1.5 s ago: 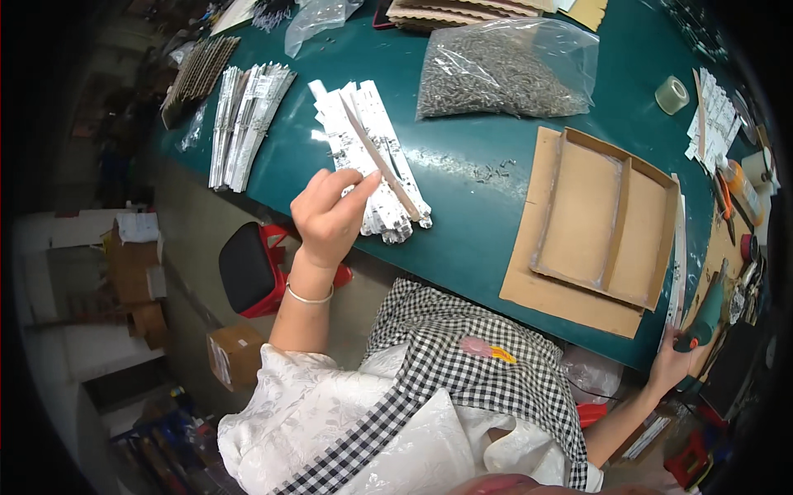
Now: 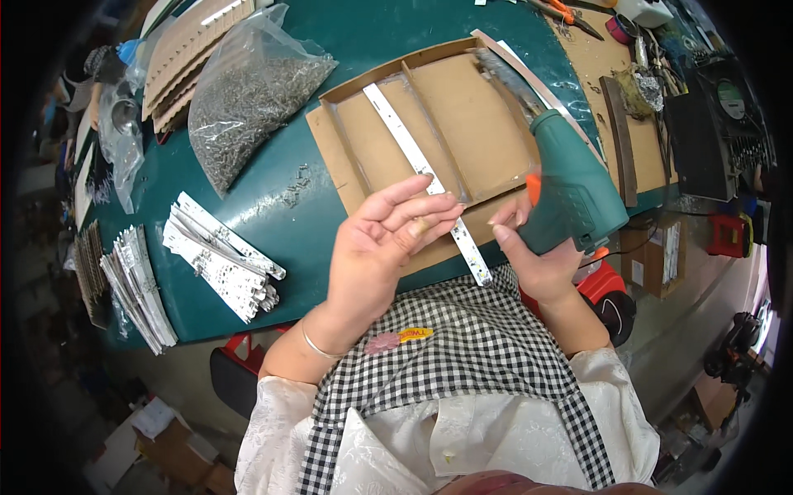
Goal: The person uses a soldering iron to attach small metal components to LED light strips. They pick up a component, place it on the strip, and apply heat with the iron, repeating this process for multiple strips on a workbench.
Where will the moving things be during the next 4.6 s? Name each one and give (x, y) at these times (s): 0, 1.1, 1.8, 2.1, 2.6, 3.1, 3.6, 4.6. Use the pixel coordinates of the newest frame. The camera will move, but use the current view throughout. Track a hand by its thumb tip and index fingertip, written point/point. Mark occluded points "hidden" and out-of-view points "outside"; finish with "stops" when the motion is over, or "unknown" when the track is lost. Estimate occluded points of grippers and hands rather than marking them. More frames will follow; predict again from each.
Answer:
green soldering gun: (570, 173) (549, 145) (507, 153) (504, 157) (499, 158) (494, 159) (492, 158) (569, 208)
small metal component: (454, 207) (455, 214) (412, 171) (414, 170) stops
left hand: (421, 221)/(425, 176) (451, 227)/(446, 209) (401, 180)/(401, 169) (404, 178)/(404, 168) (403, 177)/(408, 170) (403, 178)/(410, 171) (402, 178)/(412, 174) (412, 177)/(411, 173)
right hand: (492, 234)/(520, 174) (462, 216)/(498, 143) (468, 209)/(481, 189) (461, 217)/(474, 181) (459, 221)/(475, 181) (459, 218)/(474, 175) (457, 219)/(470, 178) (544, 268)/(546, 210)

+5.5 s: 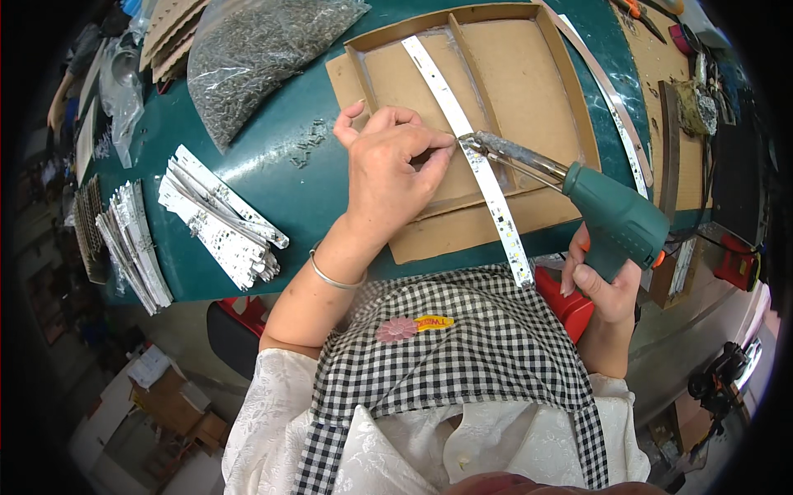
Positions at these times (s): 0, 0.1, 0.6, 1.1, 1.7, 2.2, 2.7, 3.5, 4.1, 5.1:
green soldering gun: (610, 210) (610, 211) (645, 206) (691, 203) (687, 173) (664, 139) (688, 145) (632, 184) (610, 203) (620, 178)
white LED strip: (476, 153) (476, 153) (476, 153) (476, 153) (471, 147) (293, 177) (179, 247) (186, 239) hidden hidden
white LED strip: (605, 79) (605, 79) (605, 79) (605, 79) (605, 79) (600, 77) (624, 58) (513, 133) (464, 150) (464, 150)
small metal component: (458, 141) (459, 141) (459, 141) (453, 142) (453, 142) (279, 171) hidden hidden hidden hidden
left hand: (446, 148)/(448, 146) (446, 148)/(448, 146) (446, 148)/(448, 146) (438, 166)/(441, 154) (498, 264)/(528, 243) (378, 309)/(396, 276) (234, 272)/(239, 258) (233, 266)/(235, 241) (322, 146)/(322, 137) (339, 135)/(342, 130)
right hand: (577, 268)/(582, 216) (576, 268)/(582, 217) (607, 269)/(612, 198) (638, 260)/(651, 188) (645, 184)/(676, 173) (649, 160)/(673, 141) (668, 164)/(682, 158) (569, 237)/(602, 181) (537, 232)/(564, 195) (549, 217)/(575, 196)

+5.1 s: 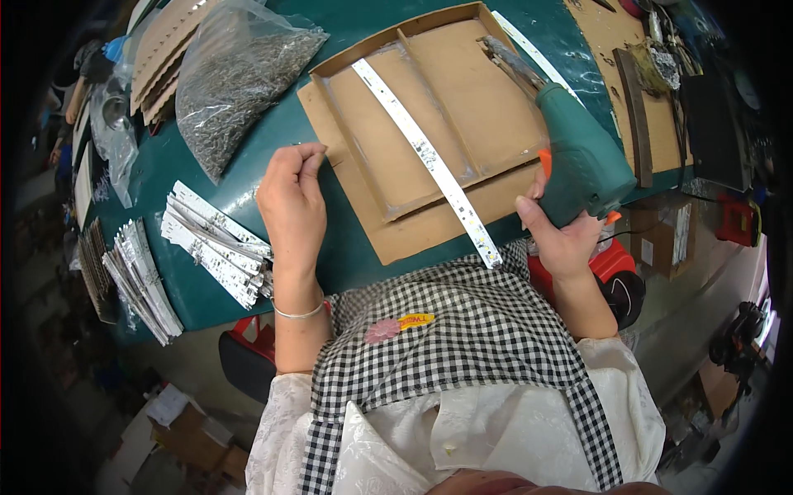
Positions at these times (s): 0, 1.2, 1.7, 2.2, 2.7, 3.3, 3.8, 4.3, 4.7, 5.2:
green soldering gun: (580, 148) (587, 118) (577, 121) (579, 116) (566, 116) (551, 123) (552, 129) (538, 137) (513, 166) (519, 158)
small metal component: (326, 151) (482, 190) (475, 196) (482, 202) (471, 198) (469, 206) (471, 212) (414, 160) (414, 147) (414, 147)
left hand: (315, 155)/(317, 150) (470, 203)/(464, 185) (467, 208)/(462, 186) (482, 215)/(486, 184) (464, 204)/(455, 192) (455, 205)/(457, 200) (463, 219)/(460, 207) (409, 173)/(405, 162) (398, 154)/(402, 145) (398, 153)/(404, 146)
right hand: (517, 199)/(539, 174) (491, 192)/(536, 110) (488, 196)/(529, 118) (489, 197)/(531, 117) (482, 199)/(522, 118) (473, 208)/(507, 124) (473, 210)/(504, 134) (472, 210)/(483, 171) (481, 226)/(485, 178) (476, 225)/(479, 180)

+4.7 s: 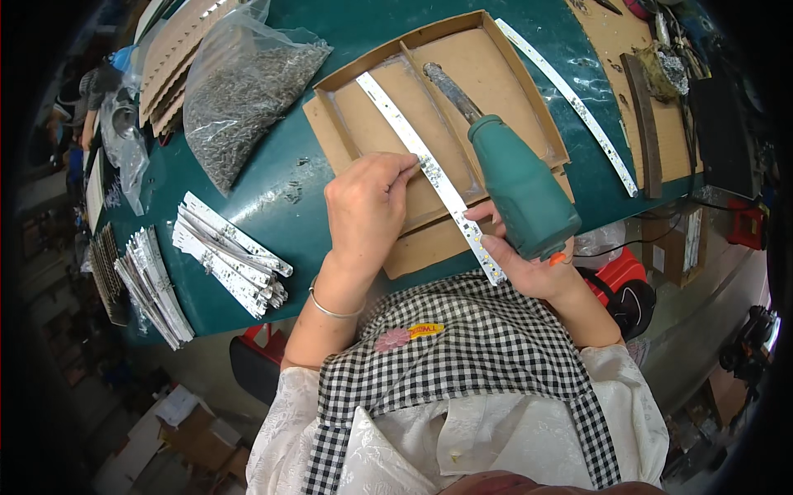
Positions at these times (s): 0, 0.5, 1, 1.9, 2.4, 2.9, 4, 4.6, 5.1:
green soldering gun: (520, 179) (526, 172) (526, 171) (591, 199) (579, 199) (580, 199) (663, 175) (624, 130) (636, 135)
left hand: (405, 168)/(409, 160) (405, 168)/(411, 161) (403, 169)/(414, 163) (410, 167)/(414, 163) (410, 167)/(415, 163) (411, 167)/(416, 163) (407, 172)/(408, 164) (465, 248)/(492, 228) (460, 261)/(487, 236)
right hand: (488, 241)/(492, 193) (483, 239)/(486, 195) (481, 237)/(486, 190) (561, 265)/(566, 198) (549, 265)/(554, 213) (546, 257)/(556, 213) (606, 239)/(617, 167) (616, 166)/(643, 133) (615, 168)/(644, 138)

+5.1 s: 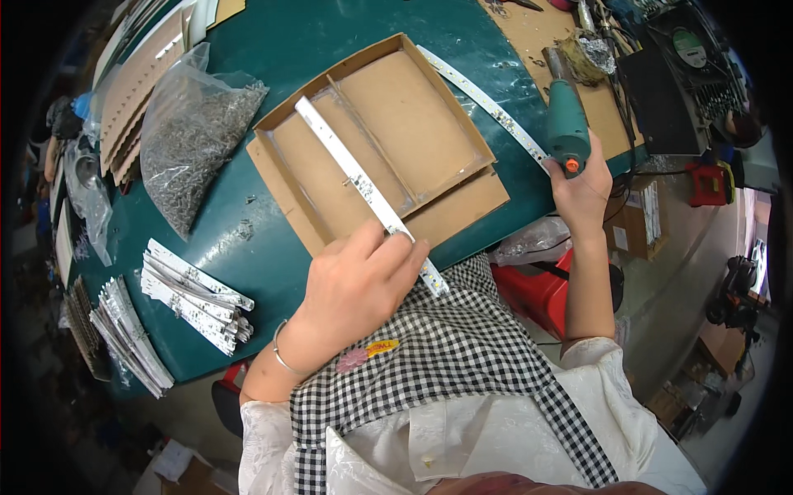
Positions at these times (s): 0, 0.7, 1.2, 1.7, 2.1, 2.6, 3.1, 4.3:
green soldering gun: (566, 124) (577, 129) (573, 119) (575, 137) (612, 156) (495, 189) (502, 156) (455, 154)
white LED strip: (365, 187) (144, 327) (181, 327) stops
white LED strip: (498, 111) (497, 99) (500, 90) (514, 101) (518, 126) (376, 208) (355, 199) (355, 199)
small metal component: hidden hidden hidden hidden (281, 271) (300, 270) (389, 246) (395, 241)
left hand: (402, 272)/(423, 245) (183, 350)/(177, 336) (208, 345)/(204, 335) (160, 366)/(138, 348) (266, 281)/(268, 247) (292, 271)/(292, 256) (384, 254)/(374, 242) (387, 252)/(384, 238)
right hand: (550, 159)/(574, 124) (565, 151)/(587, 128) (565, 149)/(585, 124) (567, 164)/(586, 138) (559, 190)/(586, 162) (441, 255)/(451, 243) (430, 241)/(447, 175) (407, 238)/(408, 188)

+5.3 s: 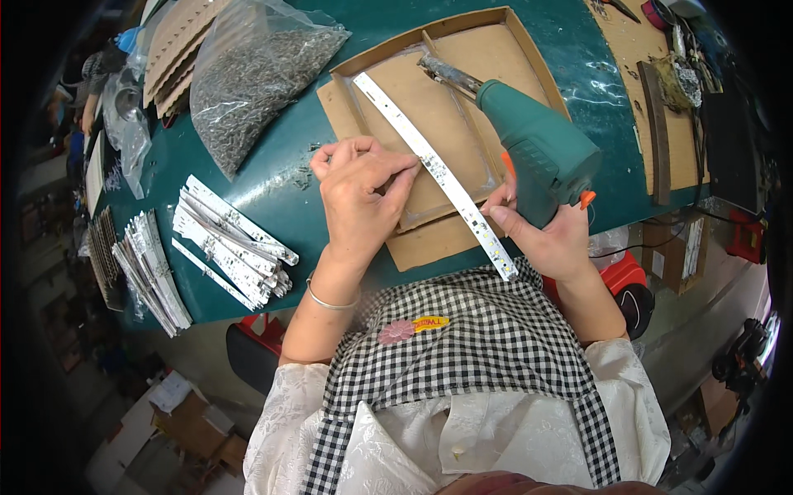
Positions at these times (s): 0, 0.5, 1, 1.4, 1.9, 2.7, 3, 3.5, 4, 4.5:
green soldering gun: (537, 140) (528, 145) (525, 147) (523, 149) (524, 149) (542, 144) (571, 152) (599, 206) stops
left hand: (410, 168)/(412, 161) (411, 167)/(413, 158) (411, 166)/(414, 158) (412, 167)/(418, 158) (415, 169)/(418, 162) (425, 169)/(427, 164) (427, 166)/(425, 161) (423, 169)/(418, 165) stops
right hand: (493, 211)/(500, 174) (490, 212)/(493, 186) (489, 214)/(492, 192) (488, 214)/(493, 191) (490, 213)/(493, 184) (498, 207)/(508, 155) (519, 219)/(534, 161) (560, 271)/(568, 210) (553, 265)/(564, 214) (556, 265)/(568, 209)

